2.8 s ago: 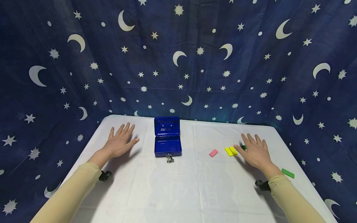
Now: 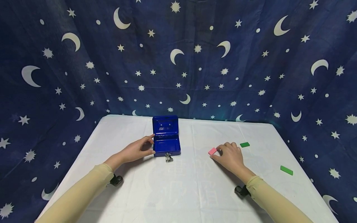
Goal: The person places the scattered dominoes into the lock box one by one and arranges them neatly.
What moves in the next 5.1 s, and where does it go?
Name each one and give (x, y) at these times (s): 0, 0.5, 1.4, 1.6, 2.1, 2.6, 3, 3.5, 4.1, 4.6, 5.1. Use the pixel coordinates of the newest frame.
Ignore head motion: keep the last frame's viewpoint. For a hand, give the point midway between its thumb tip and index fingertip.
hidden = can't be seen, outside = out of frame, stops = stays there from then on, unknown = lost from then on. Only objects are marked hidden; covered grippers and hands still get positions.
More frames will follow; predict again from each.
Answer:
pink domino: (213, 151) (208, 150) (207, 150) (207, 150) (207, 150) (207, 150) (207, 150) (203, 147) (184, 139) (170, 139) (160, 143)
right hand: (216, 154) (212, 151) (211, 152) (211, 152) (210, 152) (210, 152) (210, 152) (206, 149) (187, 140) (172, 140) (162, 144)

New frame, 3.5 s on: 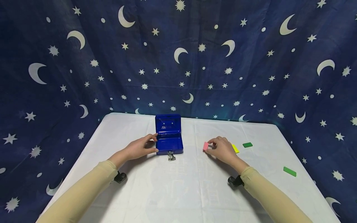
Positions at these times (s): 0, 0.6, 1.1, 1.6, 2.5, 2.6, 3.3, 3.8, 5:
pink domino: (206, 146) (187, 138) (172, 138) (163, 141) (159, 145) stops
right hand: (209, 148) (190, 139) (174, 139) (165, 143) (161, 145) (161, 145) (160, 145) (161, 145) (186, 135)

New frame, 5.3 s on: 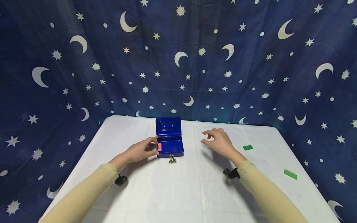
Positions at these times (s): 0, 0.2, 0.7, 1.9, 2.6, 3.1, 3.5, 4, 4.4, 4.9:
right hand: (203, 137) (215, 137) (239, 142) (252, 150) stops

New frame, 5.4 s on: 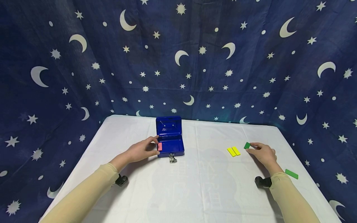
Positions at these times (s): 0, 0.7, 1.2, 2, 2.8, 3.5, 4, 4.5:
dark green domino: (247, 146) (244, 140) (226, 137) (195, 138) (174, 139) (166, 141) (164, 143) (164, 146)
right hand: (252, 148) (248, 142) (229, 138) (197, 139) (177, 140) (168, 142) (166, 144) (166, 147)

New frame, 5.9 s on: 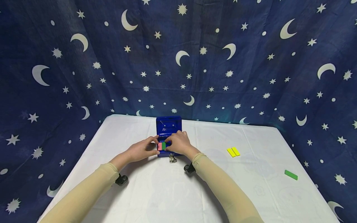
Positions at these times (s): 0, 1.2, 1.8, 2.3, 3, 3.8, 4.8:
right hand: (166, 147) (174, 141) (189, 141) (208, 140) (234, 144) (239, 152) (238, 152)

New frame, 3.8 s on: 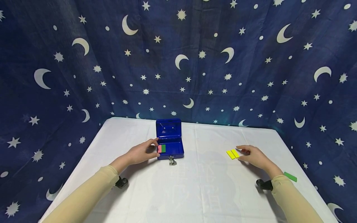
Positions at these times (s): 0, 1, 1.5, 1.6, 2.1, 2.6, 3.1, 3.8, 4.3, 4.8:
yellow domino: (235, 154) (235, 153) (236, 152) (236, 152) (236, 152) (237, 152) (236, 153) (231, 146) (219, 144) (205, 142)
right hand: (239, 154) (237, 154) (239, 154) (239, 154) (239, 154) (239, 154) (239, 154) (234, 147) (222, 146) (208, 144)

